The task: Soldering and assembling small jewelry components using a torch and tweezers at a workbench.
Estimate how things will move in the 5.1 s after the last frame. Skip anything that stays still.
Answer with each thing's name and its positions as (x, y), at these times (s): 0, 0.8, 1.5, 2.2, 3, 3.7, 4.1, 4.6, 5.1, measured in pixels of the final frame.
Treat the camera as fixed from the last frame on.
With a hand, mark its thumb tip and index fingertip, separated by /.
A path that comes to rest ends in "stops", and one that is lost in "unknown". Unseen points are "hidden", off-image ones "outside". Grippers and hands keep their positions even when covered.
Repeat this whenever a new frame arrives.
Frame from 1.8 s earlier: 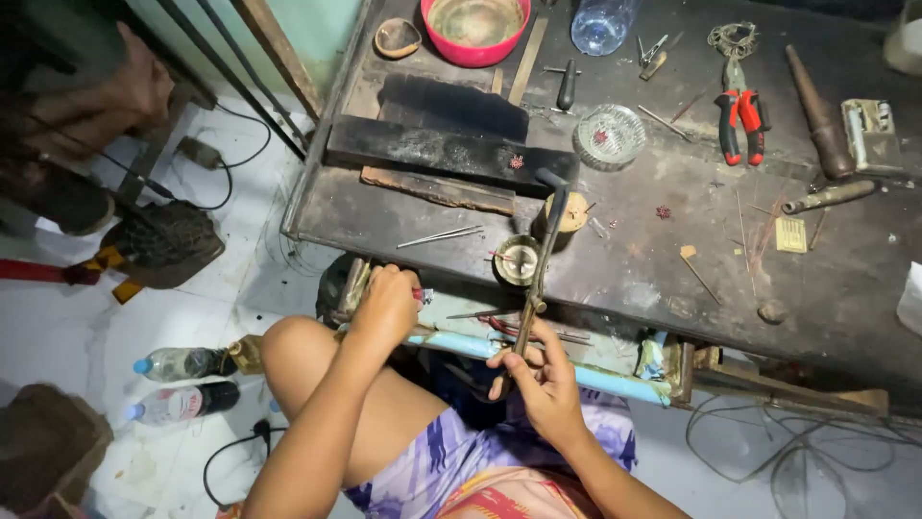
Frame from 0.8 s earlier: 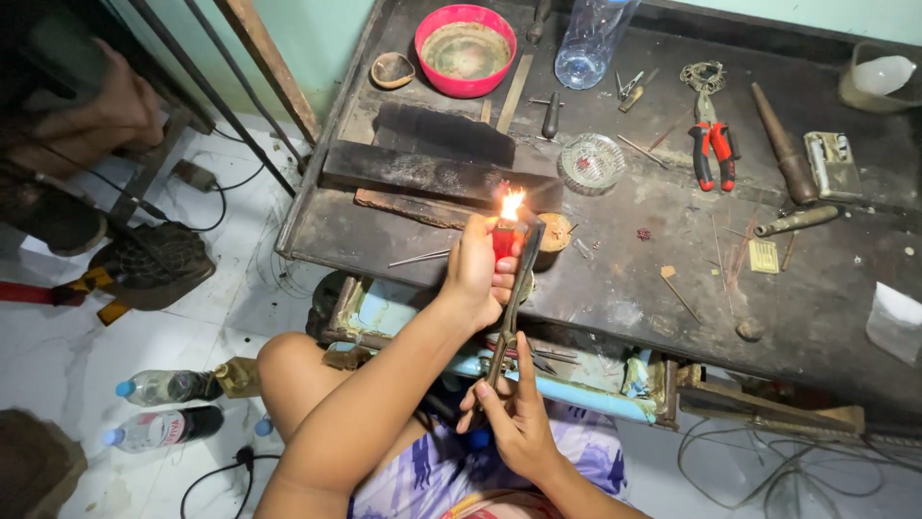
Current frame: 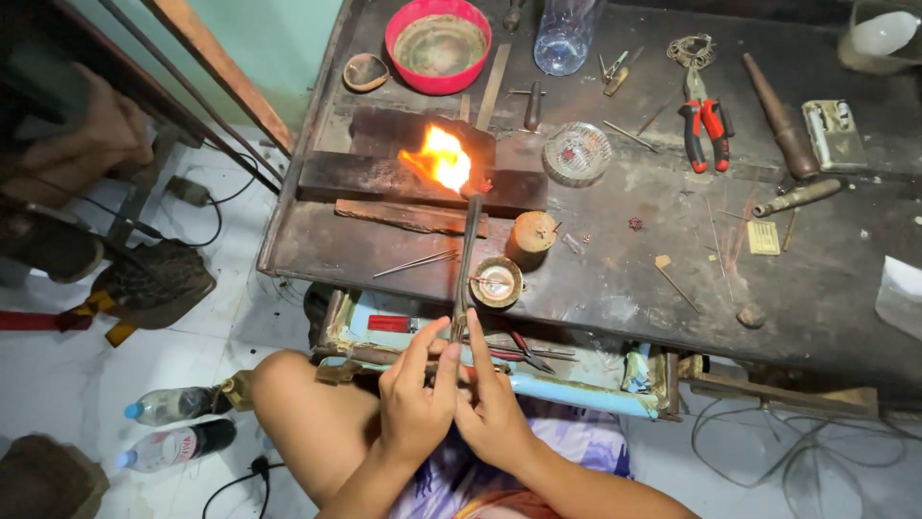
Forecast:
metal soldering torch: (464, 281) (431, 279) (452, 285) (424, 272) (419, 273) (431, 272) stops
left hand: (453, 349)/(444, 322) (418, 342)/(409, 307) (432, 346)/(430, 314) (413, 336)/(403, 300) (409, 337)/(402, 304) (419, 336)/(413, 301) stops
right hand: (456, 388)/(474, 312) (579, 342)/(578, 327) stops

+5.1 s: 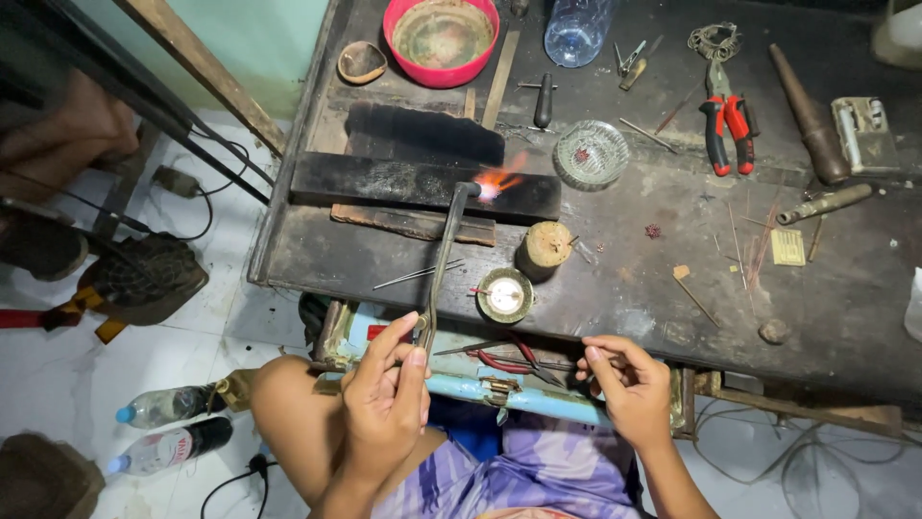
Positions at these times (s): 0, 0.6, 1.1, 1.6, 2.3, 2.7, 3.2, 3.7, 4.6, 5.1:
metal soldering torch: (435, 285) (430, 284) (431, 284) (431, 285) (432, 285) (430, 286) (428, 284) (428, 287) (428, 284) (410, 278)
left hand: (420, 356)/(416, 319) (412, 350)/(409, 310) (411, 352)/(408, 310) (411, 357)/(408, 314) (413, 356)/(410, 315) (411, 357)/(408, 315) (410, 356)/(404, 316) (410, 361)/(404, 320) (412, 358)/(406, 317) (396, 346)/(387, 305)

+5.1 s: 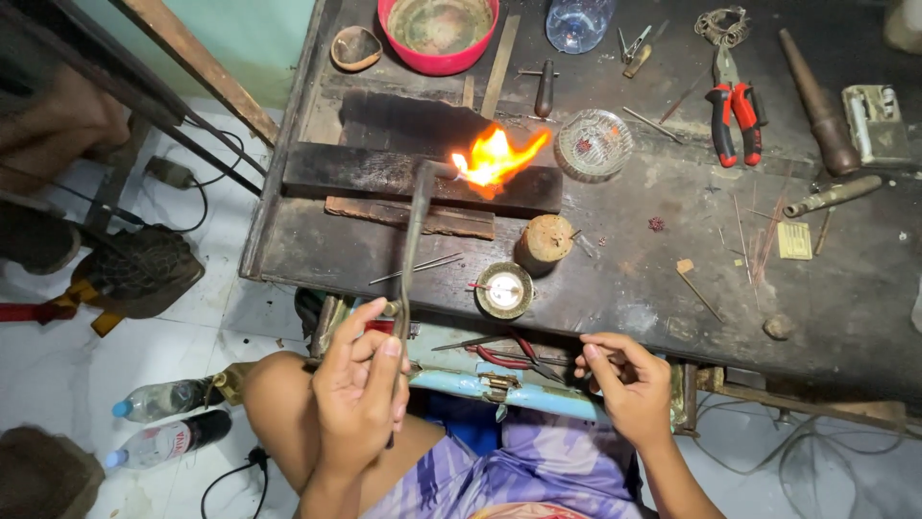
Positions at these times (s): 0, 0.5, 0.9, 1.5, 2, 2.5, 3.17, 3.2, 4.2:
metal soldering torch: (406, 274) (410, 274) (433, 280) (426, 279) (427, 281) (426, 277) (421, 277) (420, 277) (433, 277)
left hand: (392, 344)/(382, 302) (396, 347)/(386, 310) (414, 353)/(411, 312) (409, 354)/(405, 313) (407, 357)/(402, 318) (408, 353)/(403, 314) (404, 353)/(398, 313) (404, 353)/(399, 313) (414, 349)/(413, 311)

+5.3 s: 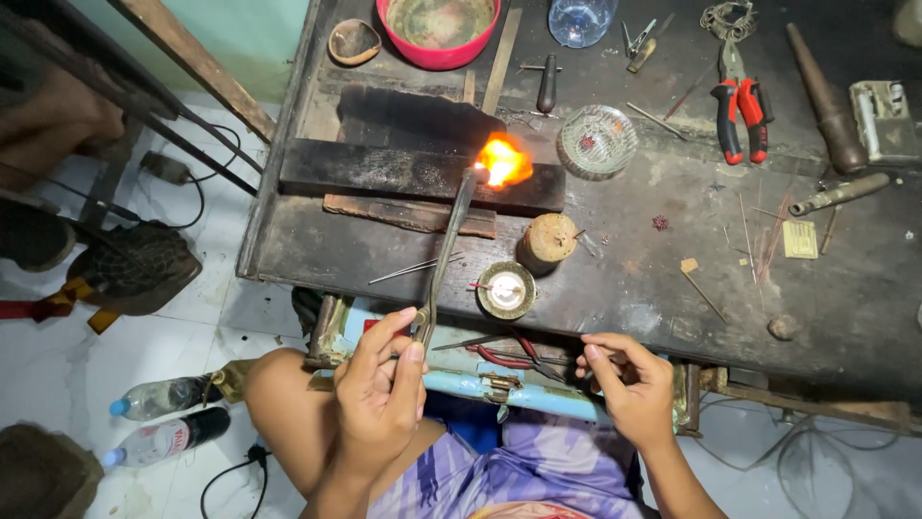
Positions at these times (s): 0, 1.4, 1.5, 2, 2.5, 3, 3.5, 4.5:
left hand: (416, 352)/(412, 315) (417, 351)/(414, 309) (416, 350)/(415, 310) (413, 348)/(409, 309) (413, 348)/(410, 307) (415, 345)/(415, 305) (419, 344)/(418, 304) (416, 323)/(410, 287)
right hand: (591, 351)/(585, 342) (591, 352)/(585, 343) (592, 351)/(585, 343) (591, 352)/(585, 343) (591, 351)/(585, 343) (590, 352)/(584, 343) (591, 352)/(585, 343) (577, 367)/(588, 382)

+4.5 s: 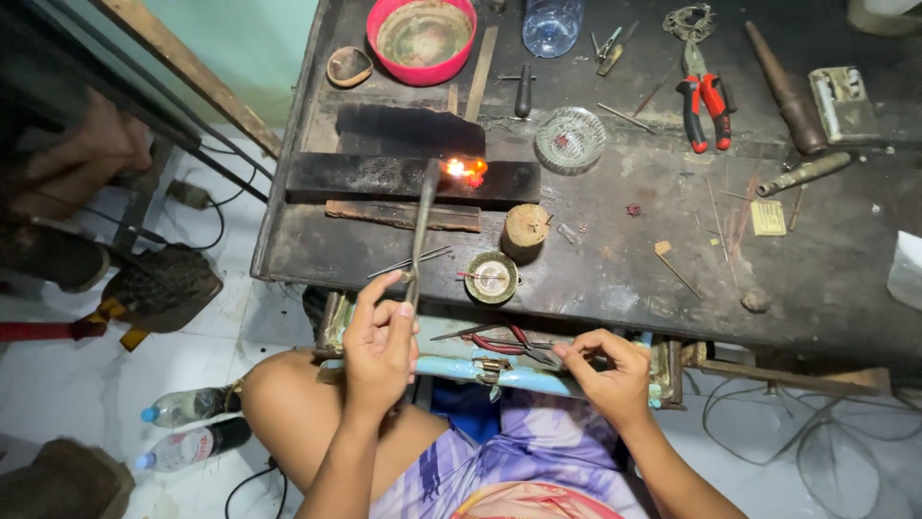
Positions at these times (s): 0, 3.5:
right hand: (558, 344)/(568, 358) (606, 348)/(604, 351)

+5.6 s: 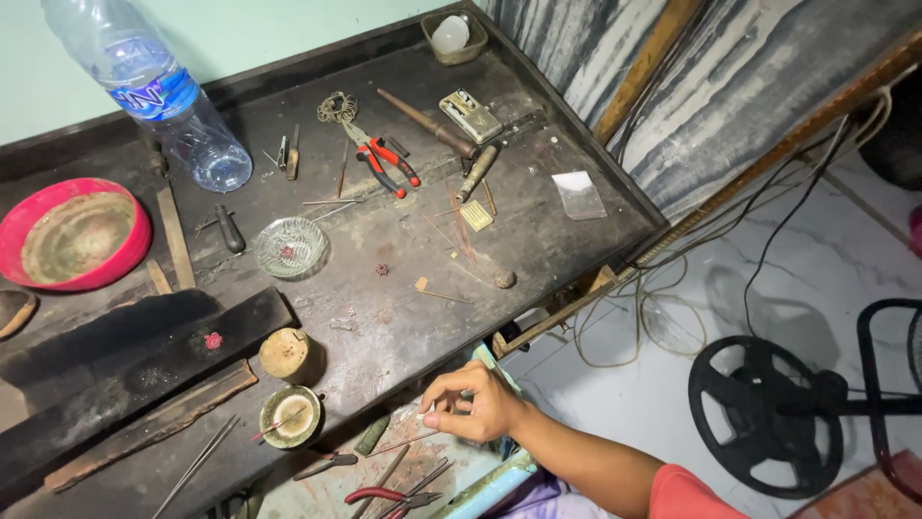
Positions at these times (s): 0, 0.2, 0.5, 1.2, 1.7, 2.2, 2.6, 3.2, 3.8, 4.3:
metal tweezers: (199, 464) (199, 464) (199, 464) (199, 464) (192, 461) (161, 401) (180, 396) (183, 398) (126, 312) (87, 255)
small flower-shaped jewelry piece: (213, 342) (213, 342) (213, 342) (213, 342) (213, 342) (213, 342) (213, 342) (210, 342) (149, 281) (109, 240)
right hand: (423, 418)/(419, 412) (426, 415)/(422, 410) (427, 411)/(425, 409) (379, 340)/(383, 348) (377, 341)/(390, 355) (376, 343)/(391, 359) (374, 345)/(388, 361) (374, 346)/(387, 363) (351, 361)/(365, 371) (349, 360)/(362, 371)

